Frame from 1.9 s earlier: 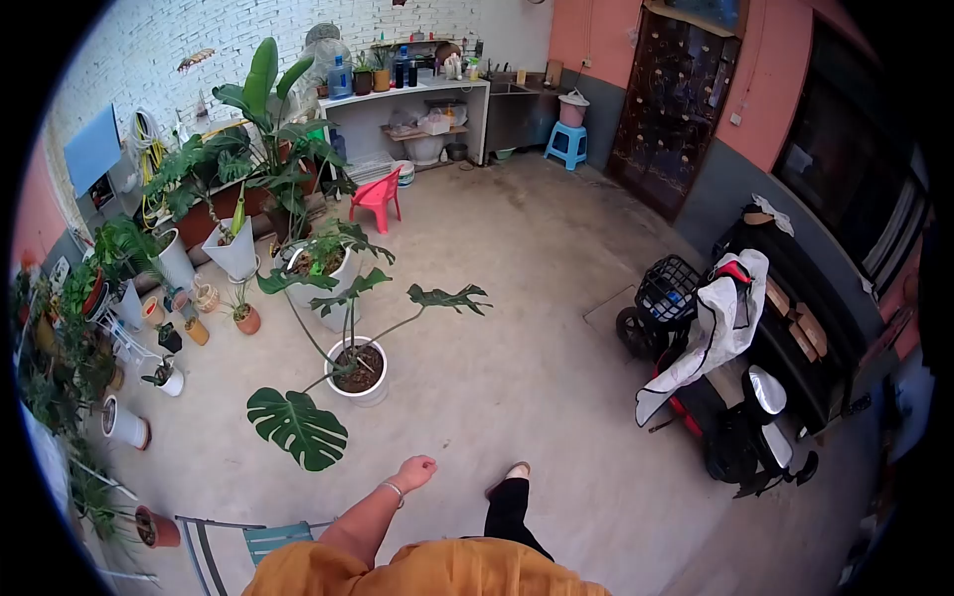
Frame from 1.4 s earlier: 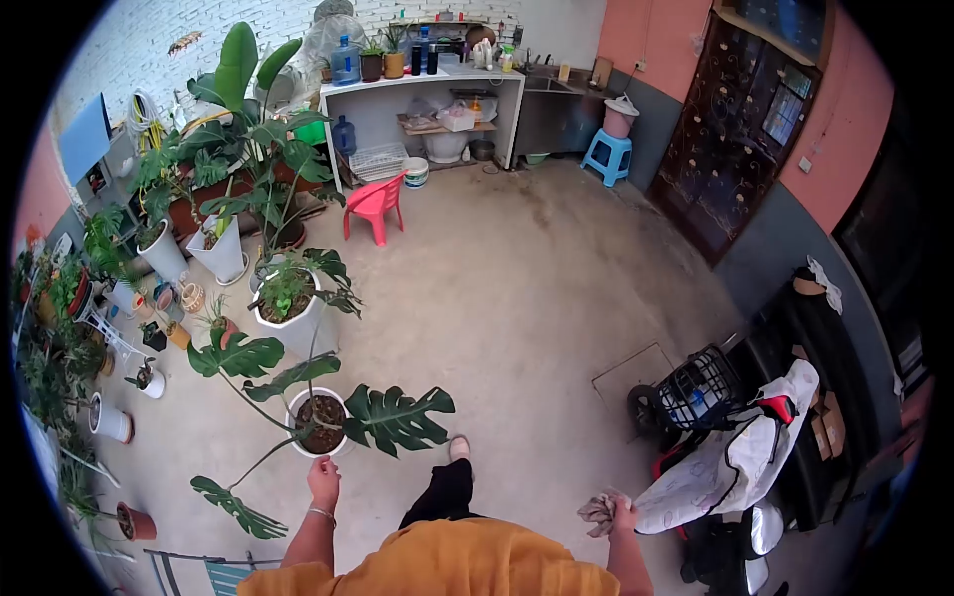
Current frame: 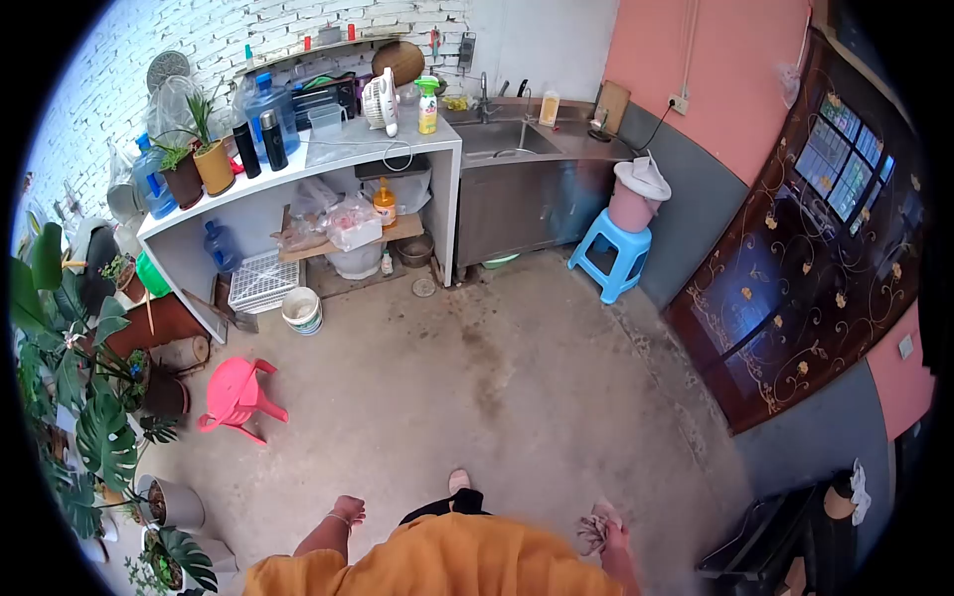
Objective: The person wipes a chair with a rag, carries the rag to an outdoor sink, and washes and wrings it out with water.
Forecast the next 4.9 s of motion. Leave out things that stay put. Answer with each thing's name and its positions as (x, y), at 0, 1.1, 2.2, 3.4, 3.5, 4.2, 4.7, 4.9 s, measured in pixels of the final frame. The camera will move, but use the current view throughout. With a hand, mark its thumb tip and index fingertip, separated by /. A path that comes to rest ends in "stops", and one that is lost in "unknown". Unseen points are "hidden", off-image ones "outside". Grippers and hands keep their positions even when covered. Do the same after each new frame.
beige cloth rag: (596, 529) (606, 185) (509, 173) (515, 142) (512, 142) (512, 152) stops
left hand: (361, 502)/(365, 505) (484, 259)/(483, 267) (512, 152)/(509, 154) (498, 146)/(507, 153) (497, 144)/(508, 148) (504, 156)/(507, 155) stops
right hand: (607, 520)/(618, 520) (611, 177)/(617, 179) (520, 171)/(512, 169) (508, 128)/(506, 134) (506, 131)/(505, 134) (500, 142)/(499, 143) stops

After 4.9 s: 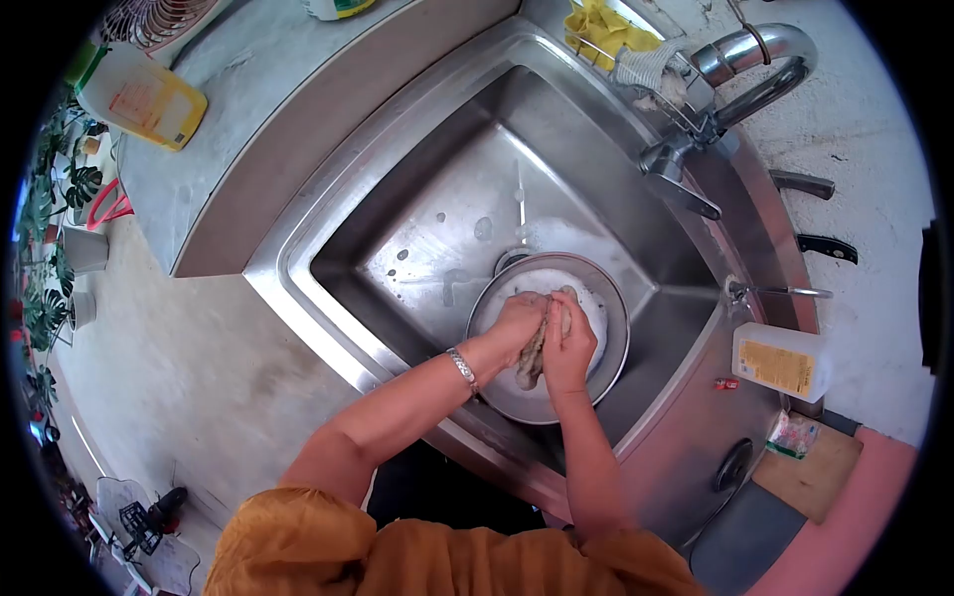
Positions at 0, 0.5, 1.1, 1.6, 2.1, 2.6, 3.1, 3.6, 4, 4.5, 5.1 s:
beige cloth rag: (538, 346) (579, 323) (563, 335) (594, 331) (549, 316) (555, 307) (548, 309) (543, 309) (559, 305) (557, 301) (545, 307)
left hand: (546, 296)/(554, 303) (539, 324)/(541, 312) (540, 297)/(539, 294) (561, 281)/(552, 280) (551, 267)/(571, 292) (556, 290)/(569, 287) (550, 286)/(565, 282) (551, 285)/(565, 283) (554, 286)/(570, 283) (554, 292)/(571, 285) (552, 294)/(564, 286)
right hand: (554, 305)/(560, 294) (612, 325)/(610, 331) (556, 376)/(560, 367) (644, 308)/(632, 298) (533, 333)/(550, 308) (539, 316)/(551, 289) (535, 318)/(549, 293) (528, 319)/(542, 294) (564, 275)/(574, 259) (547, 292)/(552, 278) (526, 324)/(532, 309)

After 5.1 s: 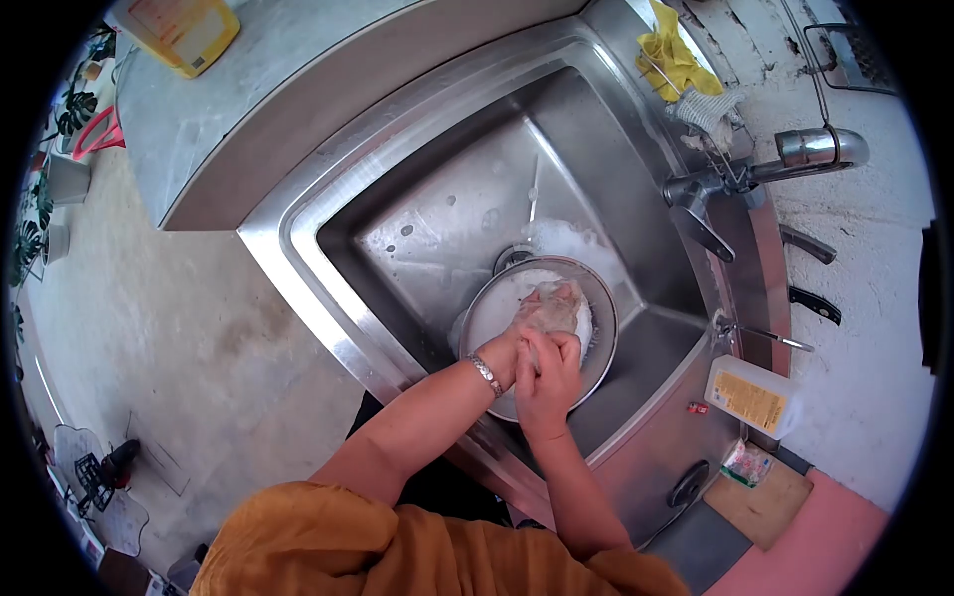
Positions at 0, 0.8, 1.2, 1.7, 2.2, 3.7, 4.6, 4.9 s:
beige cloth rag: (553, 313) (588, 317) (610, 317) (589, 360) (538, 342) (560, 329) (560, 328) (543, 311)
left hand: (556, 299)/(570, 293) (571, 291)/(580, 299) (572, 299)/(554, 252) (537, 307)/(523, 301) (531, 297)/(522, 285) (568, 300)/(574, 300) (573, 300)/(576, 297) (564, 304)/(569, 308)
right hand: (541, 331)/(549, 317) (615, 289)/(624, 278) (661, 346)/(662, 320) (649, 345)/(641, 334) (560, 338)/(574, 320) (573, 279)/(580, 274) (580, 281)/(580, 271) (549, 313)/(552, 300)

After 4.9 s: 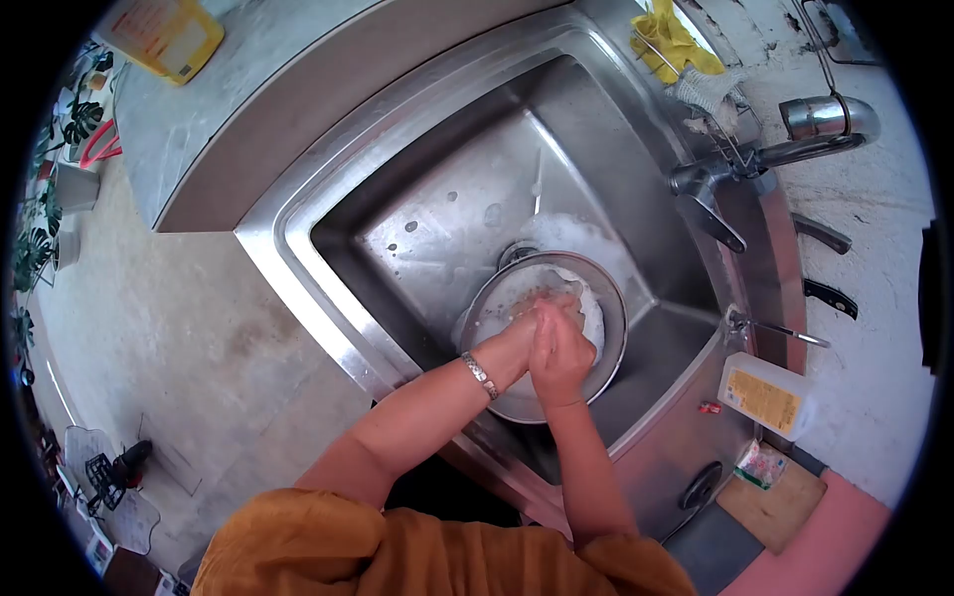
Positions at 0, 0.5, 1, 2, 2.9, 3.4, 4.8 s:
beige cloth rag: (546, 307) (616, 325) (594, 346) (600, 331) (548, 308) (543, 341) (594, 281)
left hand: (568, 300)/(574, 304) (579, 308)/(566, 273) (557, 314)/(558, 301) (597, 292)/(589, 308) (558, 277)/(570, 290) (555, 273)/(572, 284) (563, 242)/(592, 245)
right hand: (550, 309)/(553, 295) (684, 323)/(668, 317) (641, 351)/(648, 340) (641, 312)/(634, 308) (546, 291)/(560, 302) (550, 269)/(561, 282) (673, 249)/(658, 258)

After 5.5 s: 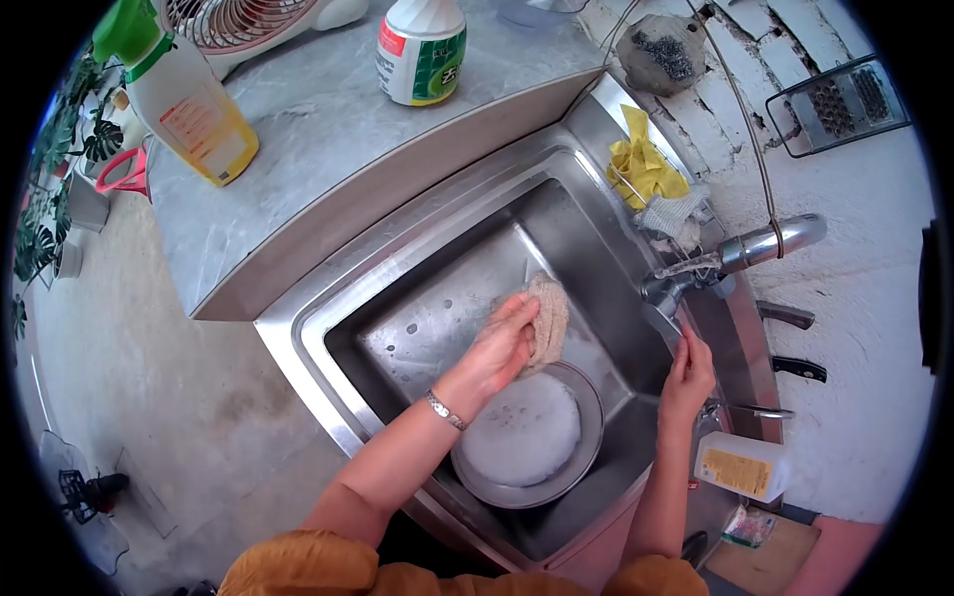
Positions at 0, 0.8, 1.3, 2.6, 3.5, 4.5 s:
beige cloth rag: (544, 319) (538, 322) (516, 304) (505, 314) (515, 320) (531, 282)
left hand: (533, 302)/(546, 297) (518, 296)/(533, 292) (482, 273)/(520, 289) (497, 288)/(512, 286) (507, 292)/(519, 293) (479, 274)/(515, 288)
right hand: (685, 342)/(686, 327) (575, 292)/(538, 290) (527, 291)/(534, 275) (512, 281)/(513, 271) (526, 277)/(526, 277) (567, 253)/(568, 233)

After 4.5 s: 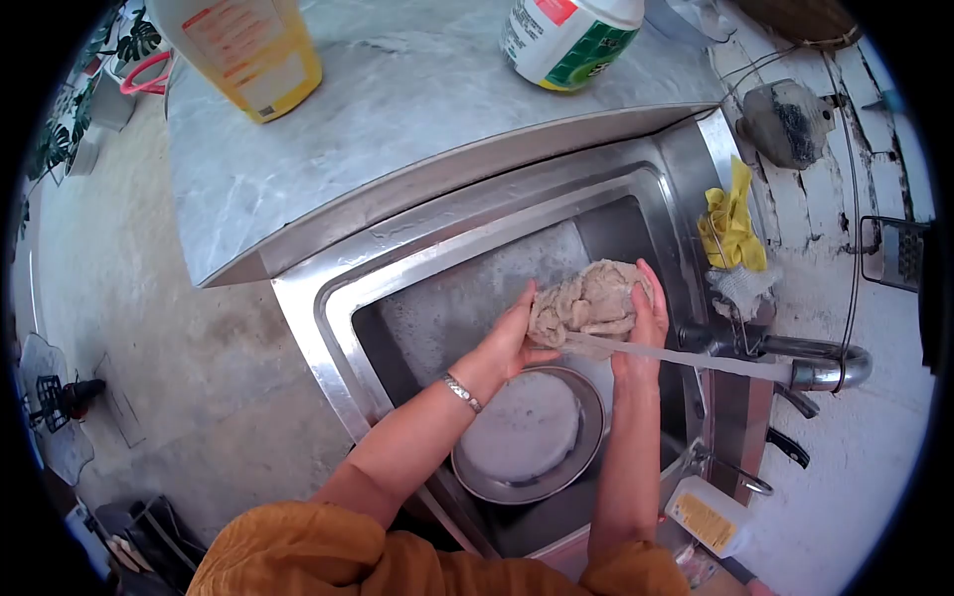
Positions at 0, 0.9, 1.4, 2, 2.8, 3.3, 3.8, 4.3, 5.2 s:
beige cloth rag: (587, 302) (550, 333) (561, 333) (574, 316) (532, 337) (555, 336) (597, 319) (568, 338) (540, 343)
left hand: (536, 279)/(565, 298) (558, 308)/(566, 307) (558, 306)/(578, 310) (562, 310)/(583, 308) (551, 300)/(570, 296) (551, 306)/(571, 304) (552, 293)/(536, 304) (554, 280)/(607, 306) (559, 292)/(564, 310)
right hand: (634, 286)/(639, 263) (552, 325)/(560, 309) (585, 277)/(580, 282) (590, 277)/(588, 278) (511, 324)/(519, 322) (585, 289)/(566, 307) (643, 308)/(625, 305) (633, 290)/(621, 279) (502, 378)/(517, 360)

